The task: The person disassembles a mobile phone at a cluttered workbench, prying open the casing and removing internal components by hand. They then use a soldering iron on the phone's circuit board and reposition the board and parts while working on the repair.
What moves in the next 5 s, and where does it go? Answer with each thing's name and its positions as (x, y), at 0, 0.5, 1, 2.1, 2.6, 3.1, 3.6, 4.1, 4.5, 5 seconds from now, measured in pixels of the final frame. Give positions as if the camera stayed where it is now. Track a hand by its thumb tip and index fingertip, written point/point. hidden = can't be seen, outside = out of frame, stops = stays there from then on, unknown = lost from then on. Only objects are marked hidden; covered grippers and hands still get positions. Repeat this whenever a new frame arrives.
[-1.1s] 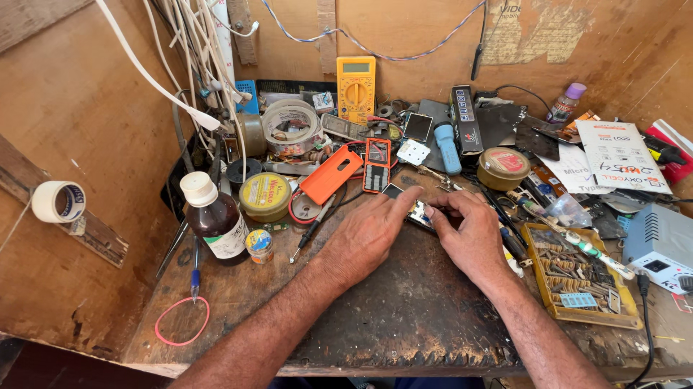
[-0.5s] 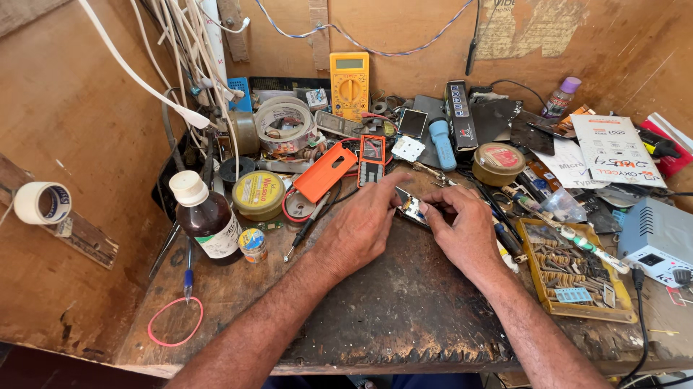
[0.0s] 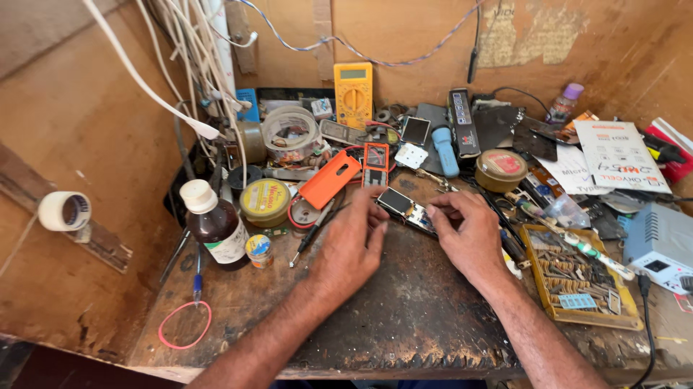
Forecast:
black tweezers: hidden hidden hidden (421, 187) (361, 186) (355, 188) (358, 194) (364, 195) (366, 194) (372, 195)
left hand: (380, 228)/(382, 192) (380, 233)/(384, 207) (375, 234)/(380, 208) (400, 208)/(404, 192) (378, 196)/(376, 190) (372, 199)/(372, 194) (372, 202)/(375, 197) (374, 204)/(380, 201) (376, 202)/(381, 200) (381, 201)/(382, 199)
right hand: (432, 211)/(434, 205) (489, 202)/(495, 199) (523, 225)/(528, 224) (431, 181)/(439, 173) (437, 179)/(442, 175) (436, 189)/(442, 188) (436, 192)/(441, 193) (434, 195)/(438, 195) stops

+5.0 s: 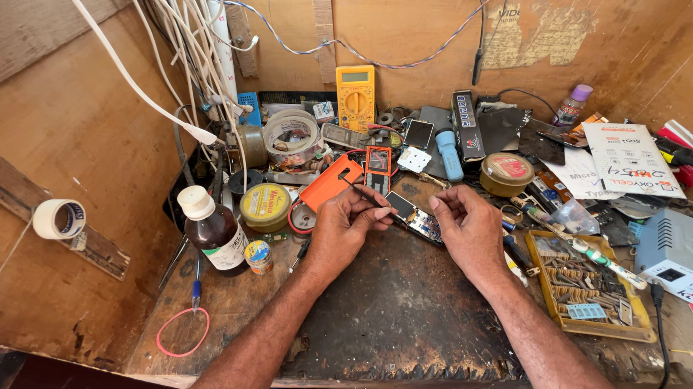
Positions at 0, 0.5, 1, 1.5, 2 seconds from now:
right hand: (434, 202)/(439, 202) (433, 203)/(438, 204) (433, 202)/(438, 205) (429, 205)/(435, 204) (415, 220)/(428, 200)

